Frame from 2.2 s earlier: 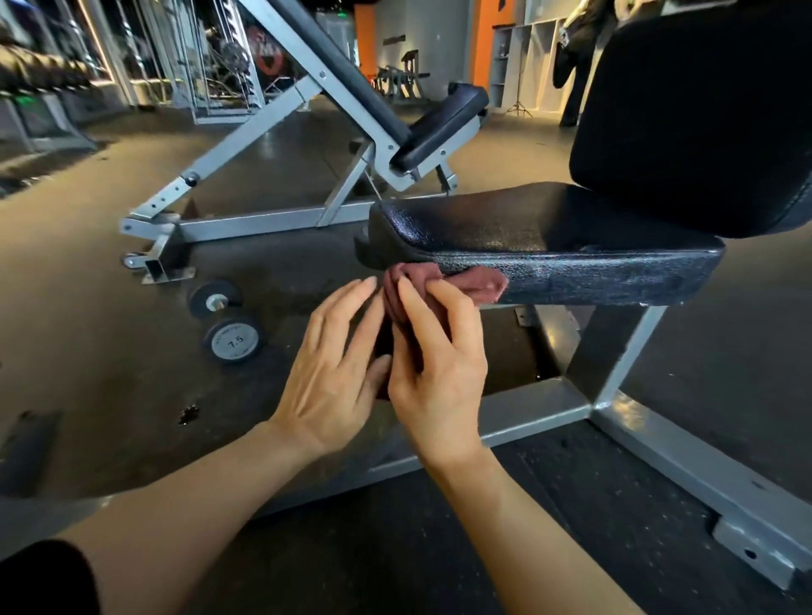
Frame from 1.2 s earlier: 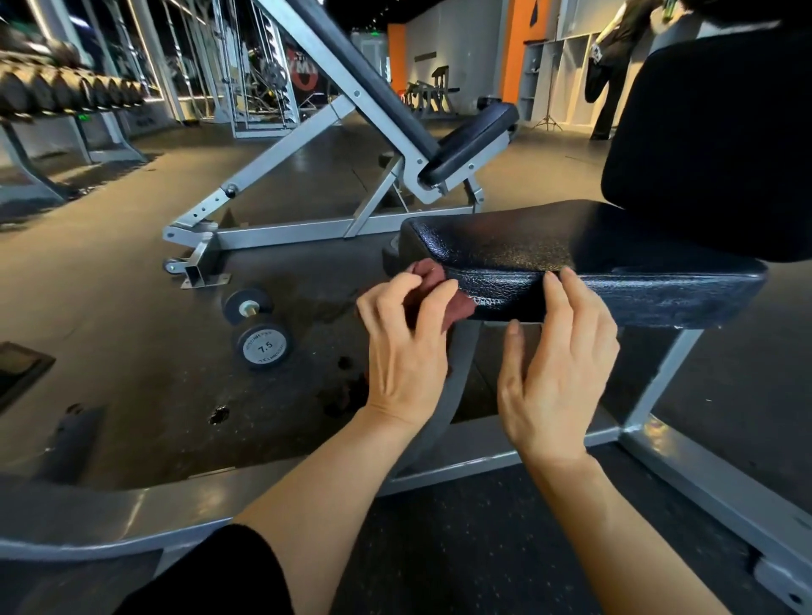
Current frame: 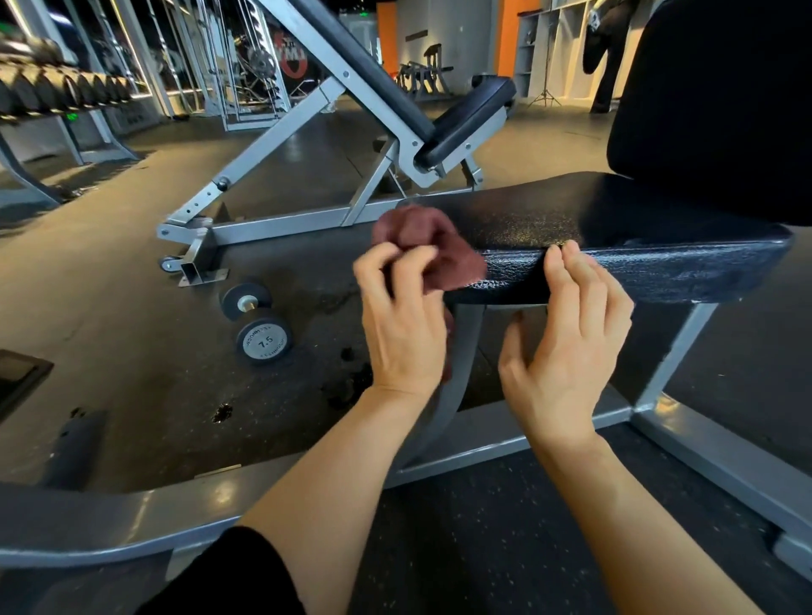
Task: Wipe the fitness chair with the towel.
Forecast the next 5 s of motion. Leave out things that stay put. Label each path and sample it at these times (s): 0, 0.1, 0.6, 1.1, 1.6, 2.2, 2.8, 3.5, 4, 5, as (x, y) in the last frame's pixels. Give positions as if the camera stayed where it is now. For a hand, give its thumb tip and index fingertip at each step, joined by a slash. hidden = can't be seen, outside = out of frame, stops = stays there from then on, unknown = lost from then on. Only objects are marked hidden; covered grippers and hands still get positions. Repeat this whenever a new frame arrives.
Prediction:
maroon towel: (426, 249) (422, 254) (445, 253) (445, 273) (432, 295) (465, 278) (453, 288) (459, 322) (446, 279) (490, 331)
left hand: (426, 268)/(421, 250) (432, 272)/(418, 261) (478, 270)/(461, 244) (470, 272)/(435, 272) (448, 263)/(414, 275) (495, 275)/(461, 271) (471, 287)/(448, 289) (472, 335)/(462, 316) (409, 313)/(408, 262) (439, 342)/(414, 275)
right hand: (530, 322)/(561, 250) (535, 324)/(562, 251) (532, 321)/(561, 252) (532, 325)/(558, 252) (531, 325)/(558, 252) (537, 318)/(560, 250) (554, 316)/(561, 248) (486, 378)/(471, 329) (457, 307)/(444, 284) (521, 298)/(505, 285)

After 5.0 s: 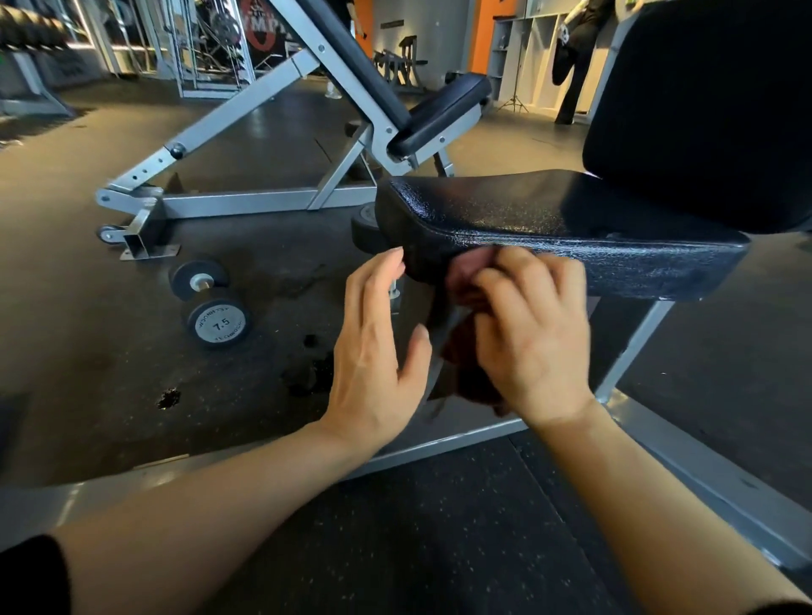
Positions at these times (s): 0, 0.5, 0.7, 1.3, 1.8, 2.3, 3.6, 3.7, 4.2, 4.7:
maroon towel: (472, 317) (516, 280) (516, 266) (528, 286) (585, 284) (431, 252) (622, 288) (594, 292) (657, 333) (635, 308)
left hand: (420, 326)/(398, 255) (442, 335)/(417, 259) (436, 330)/(408, 251) (449, 346)/(430, 267) (467, 350)/(446, 268) (392, 332)/(375, 245) (550, 360)/(556, 269) (554, 361)/(558, 273) (592, 365)/(614, 283) (599, 370)/(626, 283)
right hand: (506, 285)/(489, 271) (537, 289)/(529, 252) (535, 287)/(520, 247) (546, 309)/(536, 260) (594, 317)/(602, 248) (416, 282)/(416, 231) (588, 300)/(607, 250) (612, 303)/(622, 253) (673, 335)/(696, 280) (626, 352)/(640, 303)

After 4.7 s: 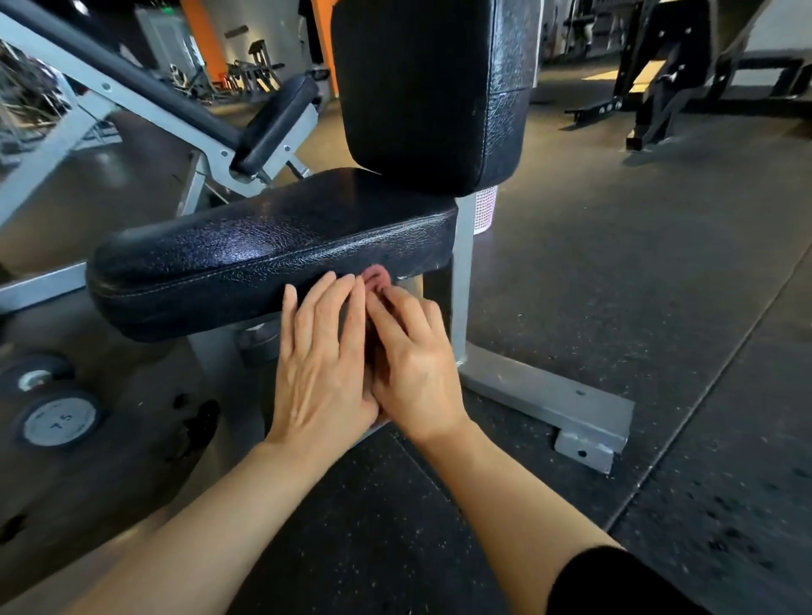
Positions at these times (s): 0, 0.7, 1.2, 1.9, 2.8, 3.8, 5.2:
maroon towel: (377, 294) (398, 296) (370, 327) (412, 285) (290, 304) (49, 395) (207, 315)
left hand: (362, 361)/(350, 277) (353, 370)/(351, 293) (340, 364)/(340, 280) (336, 366)/(346, 294) (234, 379)/(232, 307) outside (150, 333)/(185, 296)
right hand: (382, 336)/(380, 288) (394, 330)/(393, 284) (379, 345)/(374, 315) (404, 306)/(406, 273) (311, 314)/(302, 283) (62, 346)/(52, 301) (234, 339)/(207, 282)

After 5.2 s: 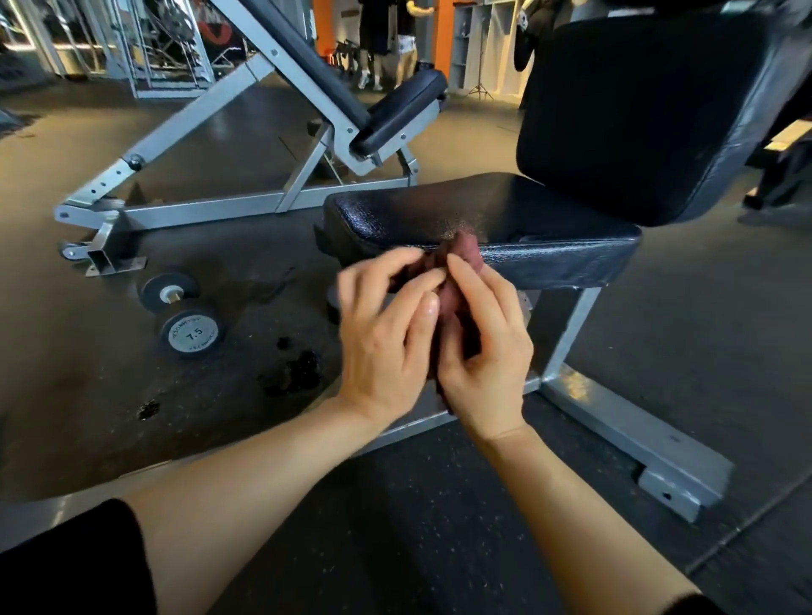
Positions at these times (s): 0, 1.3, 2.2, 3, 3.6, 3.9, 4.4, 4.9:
maroon towel: (452, 281) (642, 271) (780, 178) (767, 96) outside outside outside outside
left hand: (422, 285)/(432, 262) (513, 341)/(537, 284) (680, 227)/(706, 144) (728, 167)/(740, 114) outside outside outside outside
right hand: (457, 306)/(459, 254) (638, 307)/(656, 261) outside (806, 112)/(780, 96) outside outside outside outside

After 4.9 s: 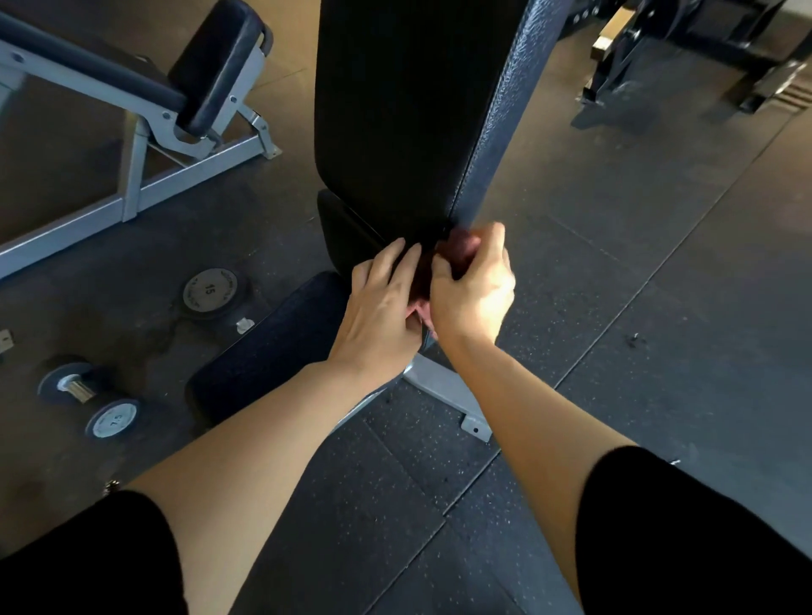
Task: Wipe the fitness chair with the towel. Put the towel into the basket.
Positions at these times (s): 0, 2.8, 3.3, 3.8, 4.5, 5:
maroon towel: (450, 260) (762, 180) outside outside outside (459, 29)
left hand: (411, 314)/(416, 241) (768, 130)/(760, 114) outside outside outside (440, 32)/(443, 25)
right hand: (450, 260)/(469, 239) (793, 145)/(764, 134) outside outside outside (474, 28)/(463, 35)

